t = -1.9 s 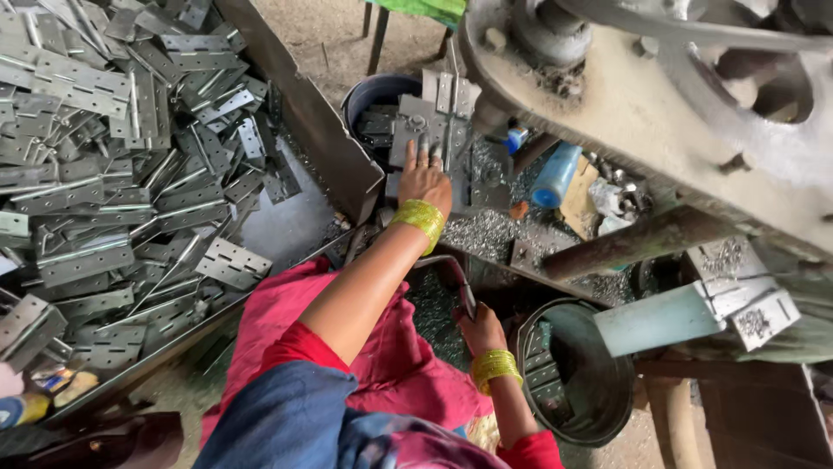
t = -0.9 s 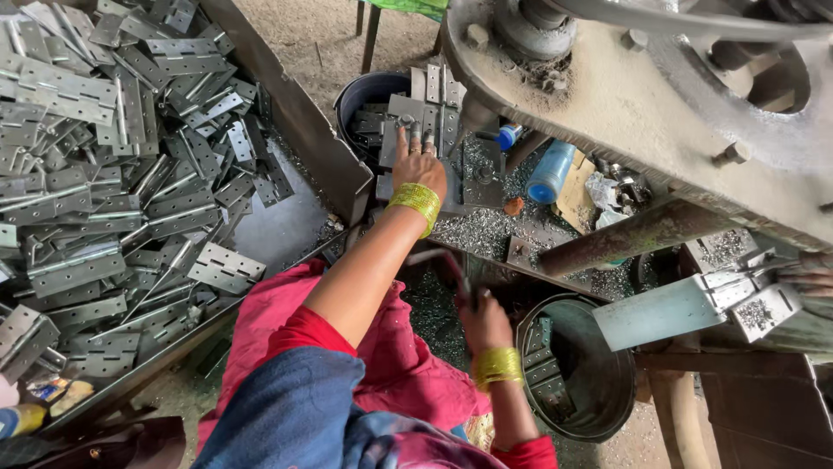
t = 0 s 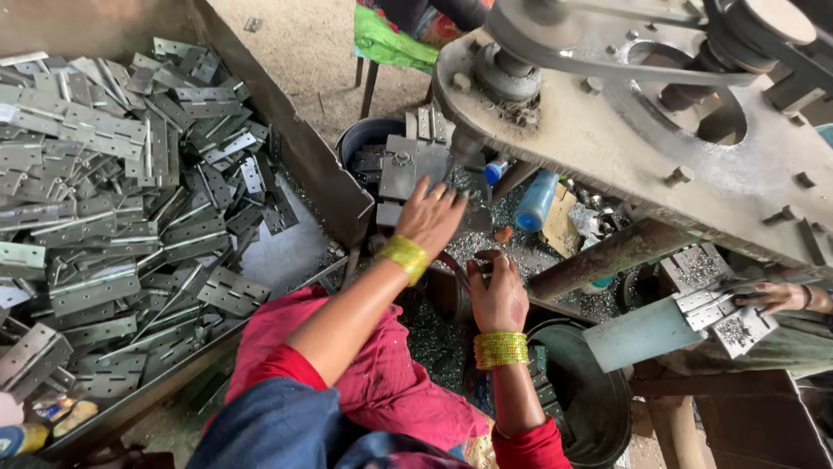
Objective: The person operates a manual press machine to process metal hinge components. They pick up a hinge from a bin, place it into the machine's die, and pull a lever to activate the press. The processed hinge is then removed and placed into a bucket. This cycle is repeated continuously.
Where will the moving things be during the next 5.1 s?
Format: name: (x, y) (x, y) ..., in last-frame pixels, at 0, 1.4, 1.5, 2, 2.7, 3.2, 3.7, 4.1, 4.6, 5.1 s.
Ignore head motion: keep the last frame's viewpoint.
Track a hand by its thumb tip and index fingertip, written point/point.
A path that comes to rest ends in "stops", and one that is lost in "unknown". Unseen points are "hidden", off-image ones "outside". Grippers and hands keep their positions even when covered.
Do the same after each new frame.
bent metal press lever: (459, 271) (450, 273) (454, 265) (452, 268) (454, 269) (454, 288) (440, 262) (431, 260) (455, 248) (461, 246)
steel hinge: (456, 186) (420, 173) (424, 167) (421, 158) (434, 146) (409, 208) hidden hidden hidden hidden
steel hinge: (233, 292) (233, 292) (233, 292) (233, 292) (233, 292) (233, 292) (233, 292) (234, 285) (426, 207) (441, 161)
left hand: (452, 212)/(457, 200) (426, 202)/(415, 200) (432, 194)/(421, 190) (422, 189)/(422, 180) (435, 172)/(431, 159) (413, 244)/(423, 217) (188, 339)/(183, 313) (220, 291)/(218, 286) (425, 225)/(424, 208) (449, 211)/(439, 200)
right hand: (471, 265)/(483, 257) (453, 298)/(469, 296) (455, 290)/(471, 290) (458, 293)/(472, 293) (456, 289)/(471, 288) (453, 327)/(467, 326) (464, 276)/(484, 264) (450, 273)/(475, 265) (464, 262)/(479, 257) (458, 266)/(475, 245)

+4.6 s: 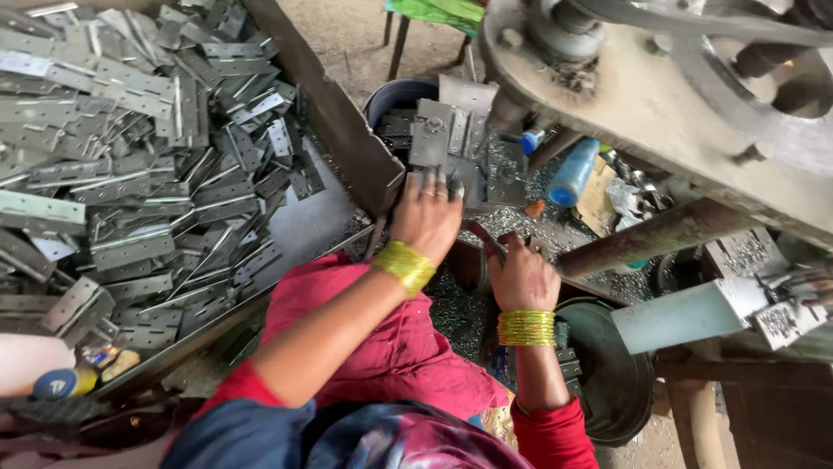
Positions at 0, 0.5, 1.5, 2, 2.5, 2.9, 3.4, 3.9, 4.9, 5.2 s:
bent metal press lever: (480, 236) (488, 233) (488, 257) (490, 255) (493, 243) (489, 250) (492, 255) (486, 257) (500, 208) (504, 208)
steel hinge: (450, 186) (468, 136) (476, 114) (479, 99) (482, 95) (473, 110) (474, 124) (476, 120) (467, 166) (474, 152)
left hand: (448, 209)/(448, 189) (476, 192)/(465, 178) (476, 164)/(468, 146) (478, 155)/(472, 137) (482, 142)/(476, 125) (476, 159)/(467, 141) (475, 153)/(471, 131) (476, 150)/(471, 132) (478, 174)/(475, 152) (489, 173)/(476, 174)
right hand: (489, 252)/(507, 247) (482, 255)/(503, 232) (486, 282)/(502, 283) (492, 278)/(505, 282) (497, 267)/(513, 266) (491, 274)/(507, 274) (493, 278)/(506, 279) (484, 284)/(499, 286) (514, 220)/(525, 220) (506, 215)/(518, 208)

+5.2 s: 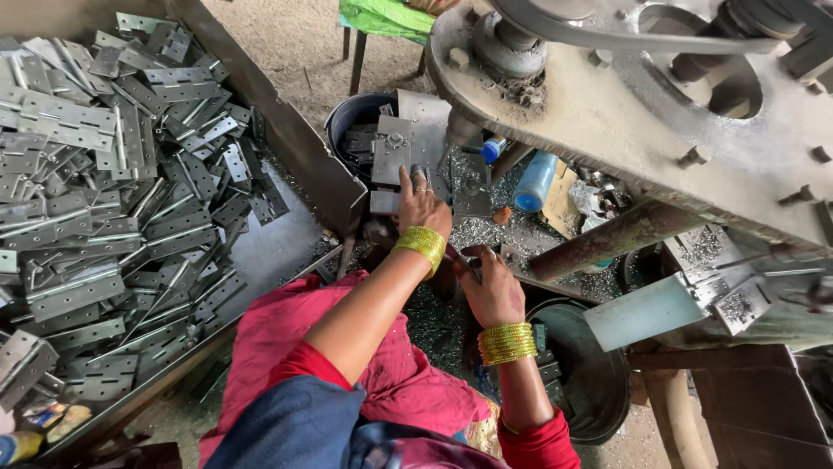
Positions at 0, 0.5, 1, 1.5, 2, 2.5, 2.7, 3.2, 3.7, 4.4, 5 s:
bent metal press lever: (456, 255) (451, 289) (452, 289) (455, 278) (455, 262) (455, 274) (460, 265) (448, 289) (423, 249) (414, 216) (426, 217)
steel hinge: (427, 184) (427, 180) (431, 168) (431, 154) (427, 139) (425, 146) (431, 145) (427, 148) hidden hidden hidden
left hand: (439, 214)/(427, 215) (435, 204)/(422, 179) (437, 196)/(426, 178) (433, 181)/(425, 170) (427, 173)/(420, 162) (421, 185)/(418, 170) (429, 179)/(424, 166) (426, 184)/(426, 167) (95, 360)/(91, 354) (128, 306)/(114, 293) (186, 264)/(180, 253)
right hand: (458, 264)/(471, 253) (448, 324)/(463, 319) (453, 313)/(470, 308) (459, 306)/(471, 298) (458, 290)/(477, 288) (458, 303)/(476, 297) (459, 293)/(479, 291) (450, 320)/(462, 318) (464, 255)/(495, 260) (454, 219)/(471, 236) (454, 217)/(463, 221)

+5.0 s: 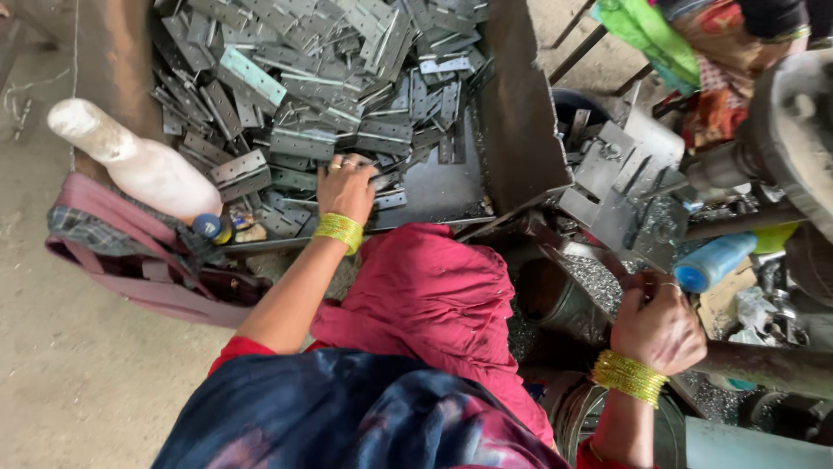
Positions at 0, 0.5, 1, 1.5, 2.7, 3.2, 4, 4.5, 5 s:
bent metal press lever: (605, 261) (636, 311) (680, 308) (626, 290) (618, 302) (625, 297) (607, 309) (674, 300) (684, 303)
steel hinge: (375, 177) (506, 288) (635, 245) (683, 174) (706, 150) (715, 145) (693, 172) (661, 243) (686, 212)
left hand: (371, 183)/(371, 171) (508, 303)/(500, 274) (617, 272)/(626, 262) (658, 233)/(641, 217) (666, 209)/(659, 195) (677, 200)/(671, 187) (666, 203)/(667, 186) (639, 261)/(653, 243) (680, 235)/(673, 230)
right hand: (641, 279)/(648, 288) (502, 318)/(499, 309) (693, 318)/(735, 306) (632, 327)/(642, 319) (611, 330)/(623, 335) (620, 323)/(632, 330) (589, 334)/(596, 343) (715, 305)/(738, 306) (725, 293)/(733, 296)

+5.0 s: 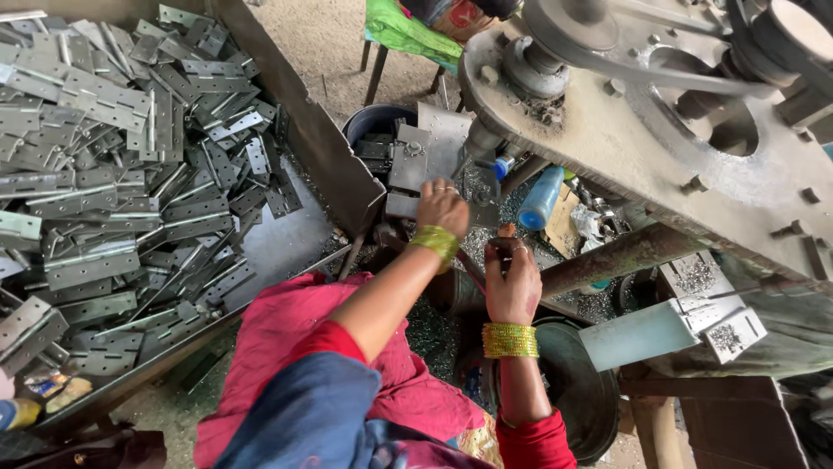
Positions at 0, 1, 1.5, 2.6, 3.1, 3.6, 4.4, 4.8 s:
bent metal press lever: (471, 267) (449, 290) (452, 289) (457, 281) (458, 276) (447, 288) (408, 225) (423, 241)
steel hinge: (456, 186) (440, 183) (445, 171) (445, 159) (449, 144) (410, 208) hidden hidden
steel hinge: hidden hidden hidden hidden hidden hidden (186, 199) (181, 230)
left hand: (459, 207)/(457, 204) (449, 202)/(436, 180) (453, 196)/(444, 178) (442, 181)/(438, 163) (448, 180)/(443, 169) (412, 235)/(424, 213) (206, 213)/(199, 206) (184, 240)/(185, 232)
right hand: (489, 246)/(499, 244) (449, 310)/(462, 308) (452, 314)/(464, 315) (454, 311)/(468, 311) (457, 303)/(471, 306) (446, 326)/(463, 326) (442, 233)/(461, 228) (439, 253)/(459, 247)

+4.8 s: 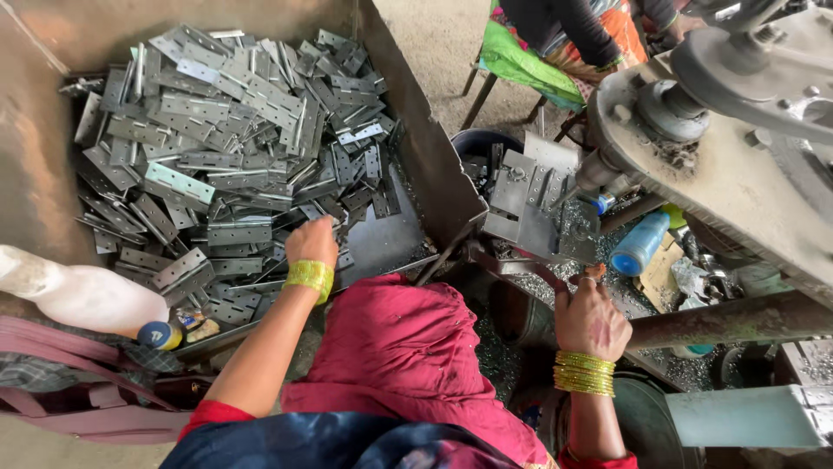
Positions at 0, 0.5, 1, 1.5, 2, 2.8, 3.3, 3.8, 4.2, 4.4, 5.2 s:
bent metal press lever: (544, 274) (569, 304) (556, 295) (554, 309) (559, 312) (550, 314) (550, 309) (566, 281) (583, 295) (576, 287) (553, 315)
steel hinge: (328, 224) (555, 246) (563, 184) (557, 195) (570, 185) (578, 166) (580, 151) (559, 226) (586, 200) (569, 217) (560, 216)
left hand: (329, 233)/(330, 227) (556, 273)/(558, 259) (557, 228)/(542, 224) (543, 253)/(531, 246) (559, 240)/(545, 238) (561, 214)/(557, 201) (569, 202)/(563, 189) (546, 257)/(549, 240) (594, 233)/(585, 232) (585, 241)/(574, 223) (573, 237)/(551, 213)
right hand: (561, 289)/(582, 287) (563, 319)/(583, 306) (552, 314)/(568, 310) (552, 330)/(571, 333) (557, 336)/(573, 341) (540, 343)/(551, 348) (542, 340)/(552, 346) (585, 292)/(607, 288) (597, 287)/(609, 286) (593, 289)/(602, 285) (550, 339)/(560, 337)

